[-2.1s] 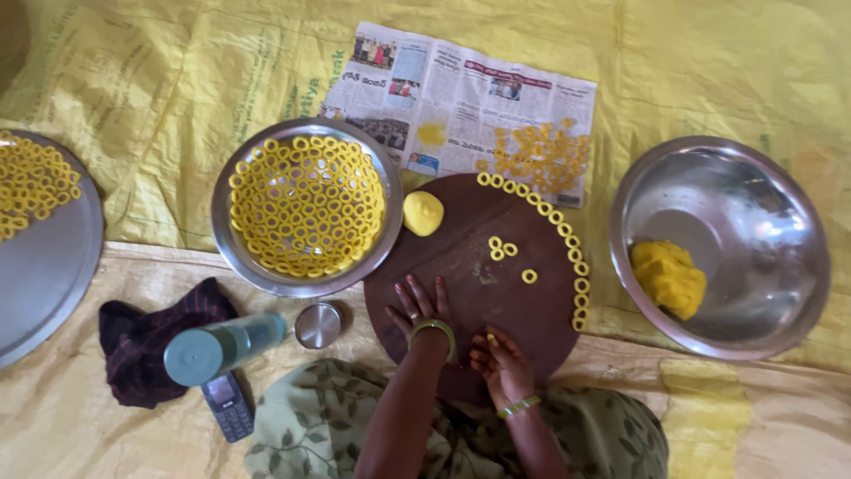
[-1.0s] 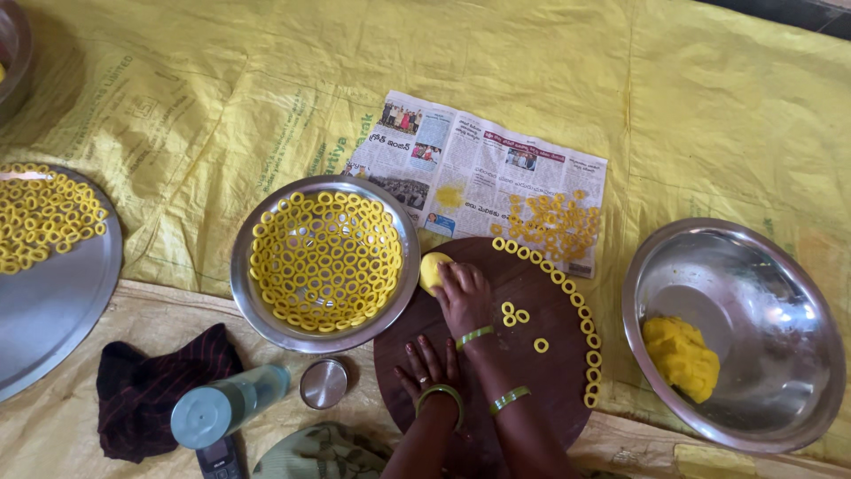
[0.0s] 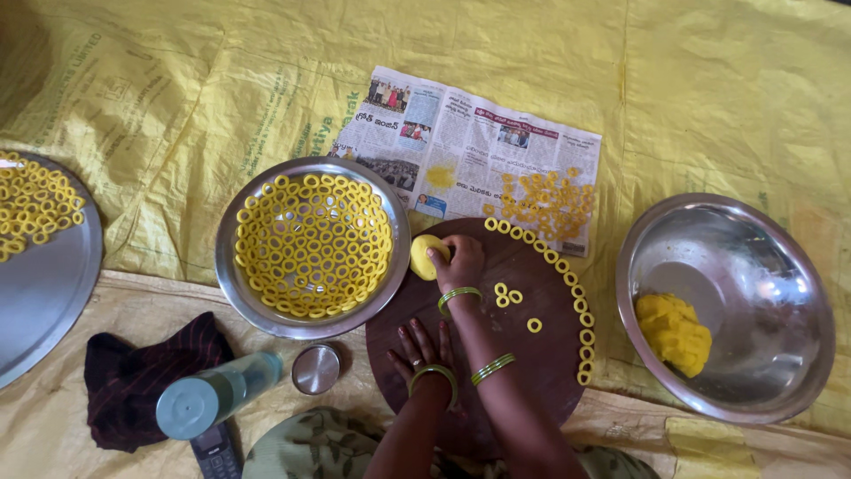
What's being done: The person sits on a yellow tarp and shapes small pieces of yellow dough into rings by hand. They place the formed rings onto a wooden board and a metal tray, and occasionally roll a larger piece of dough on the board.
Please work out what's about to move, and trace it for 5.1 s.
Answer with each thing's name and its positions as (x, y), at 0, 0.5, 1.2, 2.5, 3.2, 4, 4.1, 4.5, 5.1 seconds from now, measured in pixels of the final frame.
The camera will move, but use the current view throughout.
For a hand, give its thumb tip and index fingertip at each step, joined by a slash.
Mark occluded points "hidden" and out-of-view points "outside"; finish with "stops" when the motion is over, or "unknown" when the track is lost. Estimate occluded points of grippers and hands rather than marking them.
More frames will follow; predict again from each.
left hand: (463, 413)/(438, 322) (455, 406)/(440, 328) (445, 379)/(434, 324) (440, 378)/(433, 332) (451, 401)/(439, 333) (458, 413)/(438, 336) (461, 407)/(439, 333) (463, 404)/(442, 334) (472, 420)/(442, 331)
right hand: (429, 251)/(443, 246) (485, 389)/(487, 350) (458, 328)/(466, 294) (475, 418)/(488, 372) (480, 422)/(494, 379) (479, 423)/(492, 377) (475, 408)/(489, 364) (465, 348)/(477, 310) (550, 332)/(553, 322)

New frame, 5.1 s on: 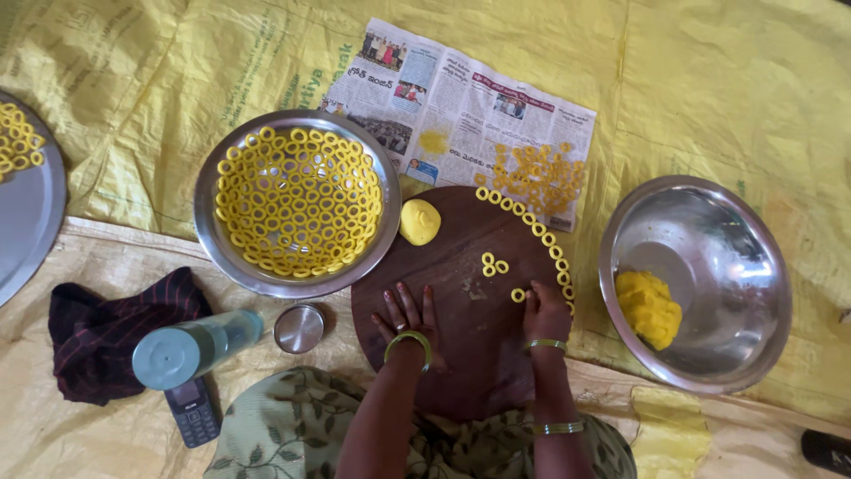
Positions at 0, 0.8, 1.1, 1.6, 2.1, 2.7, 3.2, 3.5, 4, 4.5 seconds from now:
yellow dough ring: (519, 295) (486, 210) (461, 185) stops
yellow dough ring: (501, 266) (501, 266) (501, 266) (501, 266) (499, 265) (456, 186) (466, 191) stops
left hand: (450, 371)/(425, 285) (439, 333)/(428, 288) (433, 334)/(426, 287) (453, 368)/(422, 286) (454, 367)/(423, 288) (454, 369)/(422, 287) (455, 366)/(421, 287) (455, 363)/(422, 286) stops
right hand: (529, 291)/(533, 282) (494, 211)/(499, 207) (468, 187)/(471, 183) (479, 187)/(478, 182) (505, 265)/(505, 254) (463, 184)/(467, 181) (475, 194)/(476, 189) (499, 221)/(501, 213) (497, 211)/(497, 189) (477, 197)/(480, 189)

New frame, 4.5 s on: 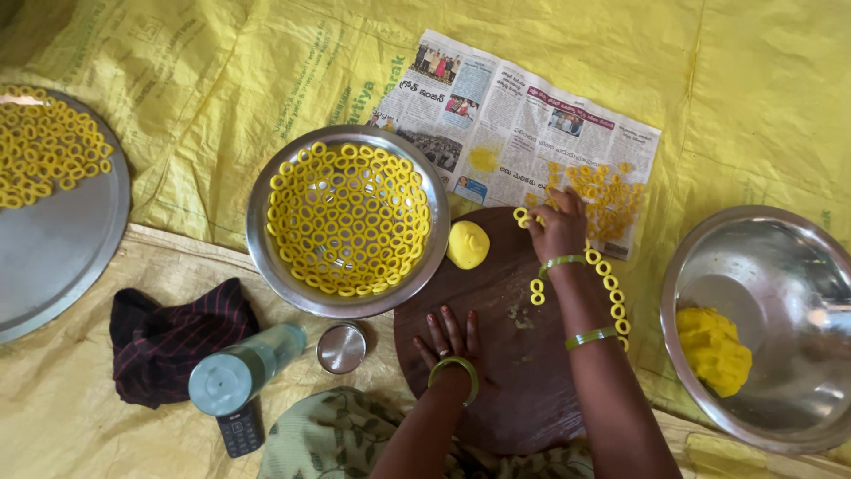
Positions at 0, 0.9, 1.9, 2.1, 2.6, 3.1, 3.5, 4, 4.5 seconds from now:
yellow dough ring: (536, 285) (536, 285) (536, 281) (514, 244) (497, 247) (498, 217) stops
right hand: (529, 221)/(533, 213) (520, 222)/(496, 208) (542, 277)/(546, 275) (517, 243)/(523, 238) (501, 248)/(501, 242) (507, 215)/(506, 209) (540, 211)/(534, 185) (537, 217)/(520, 207) (550, 235)/(541, 217)

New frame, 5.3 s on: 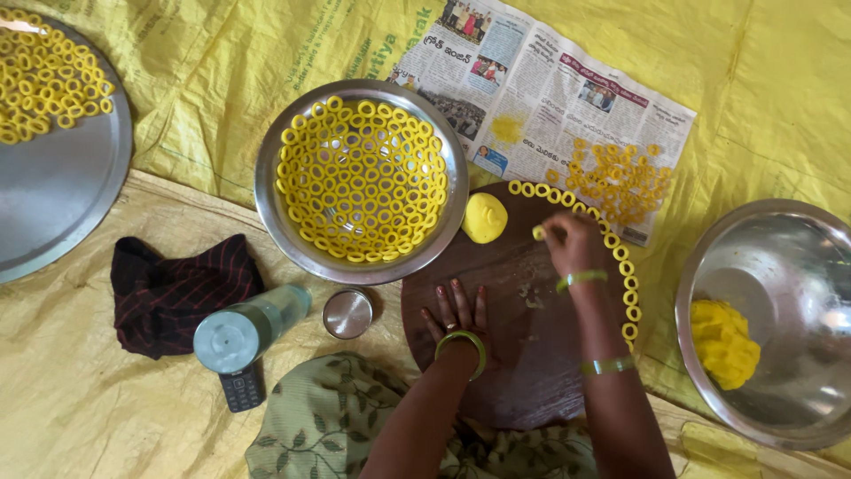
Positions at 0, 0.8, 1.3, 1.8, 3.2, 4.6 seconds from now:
smooth yellow dough lump: (484, 218) (484, 218) (484, 218) (475, 224) (519, 342) (533, 288)
yellow dough ring: (539, 233) (502, 189) (501, 187) hidden (524, 189) (524, 189)
left hand: (502, 366)/(478, 287) (501, 367)/(479, 285) (501, 365)/(478, 285) (501, 364)/(478, 286) (487, 388)/(484, 301) (497, 352)/(488, 297)
right hand: (542, 231)/(548, 225) (513, 178)/(510, 174) (513, 176)/(503, 162) (461, 181)/(489, 133) (515, 336)/(541, 298) (516, 215)/(564, 185)

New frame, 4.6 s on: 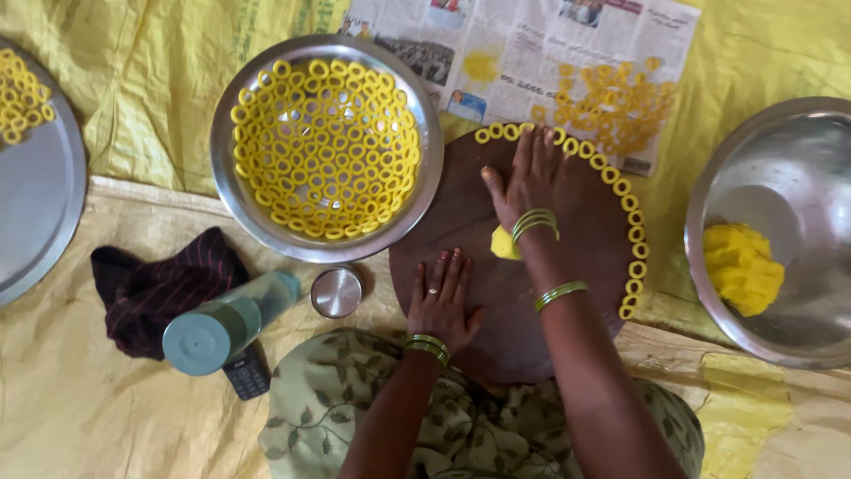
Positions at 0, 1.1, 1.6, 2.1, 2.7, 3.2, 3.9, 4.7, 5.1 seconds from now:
smooth yellow dough lump: (508, 242) (525, 341) (529, 293) (525, 246) (535, 290) (530, 331) (507, 358) (524, 315) (526, 302)
left hand: (481, 311)/(465, 258) (474, 338)/(469, 282) (475, 339)/(473, 275) (476, 339)/(469, 272) (478, 345)/(476, 272) (479, 369)/(473, 316) (376, 413)/(367, 395) (383, 406)/(375, 390) (382, 406)/(378, 392)
right hand: (483, 169)/(529, 128) (481, 378)/(501, 339) (477, 285)/(499, 250) (485, 185)/(521, 147) (503, 287)/(522, 249) (483, 379)/(516, 334) (506, 380)/(521, 363) (504, 353)/(553, 326) (514, 337)/(543, 306)

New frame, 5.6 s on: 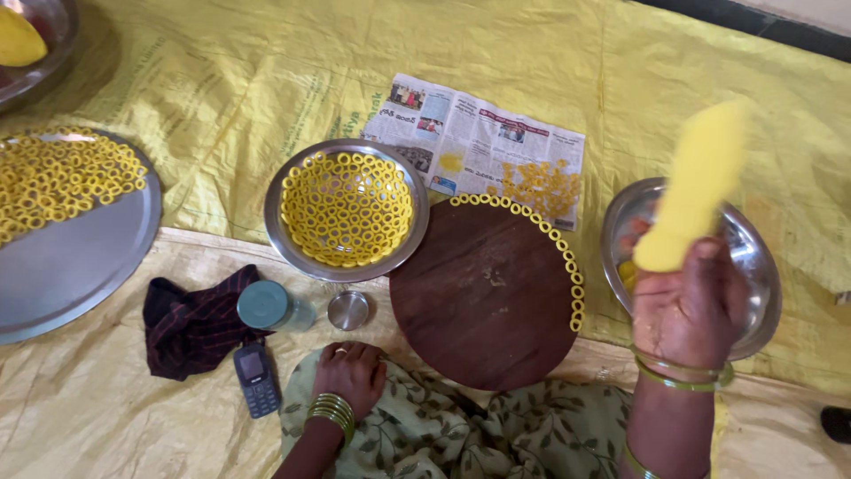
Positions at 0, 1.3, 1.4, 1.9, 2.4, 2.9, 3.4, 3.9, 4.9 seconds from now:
smooth yellow dough lump: (694, 186) (479, 309) (479, 311) (680, 216) (495, 312) (485, 310) (466, 322) (575, 262) (467, 306)
left hand: (382, 363)/(375, 357) (379, 361)/(376, 353) (380, 362)/(375, 354) (382, 362)/(377, 355) (380, 362)/(377, 357) (380, 362)/(374, 358) (380, 362)/(375, 358) (378, 367)/(372, 359) (266, 415)/(253, 393)
right hand: (698, 252)/(682, 222) (490, 344)/(503, 306) (483, 339)/(503, 310) (664, 287)/(683, 247) (495, 346)/(509, 322) (466, 362)/(488, 326) (465, 337)/(493, 312) (535, 303)/(579, 288) (458, 359)/(460, 331)

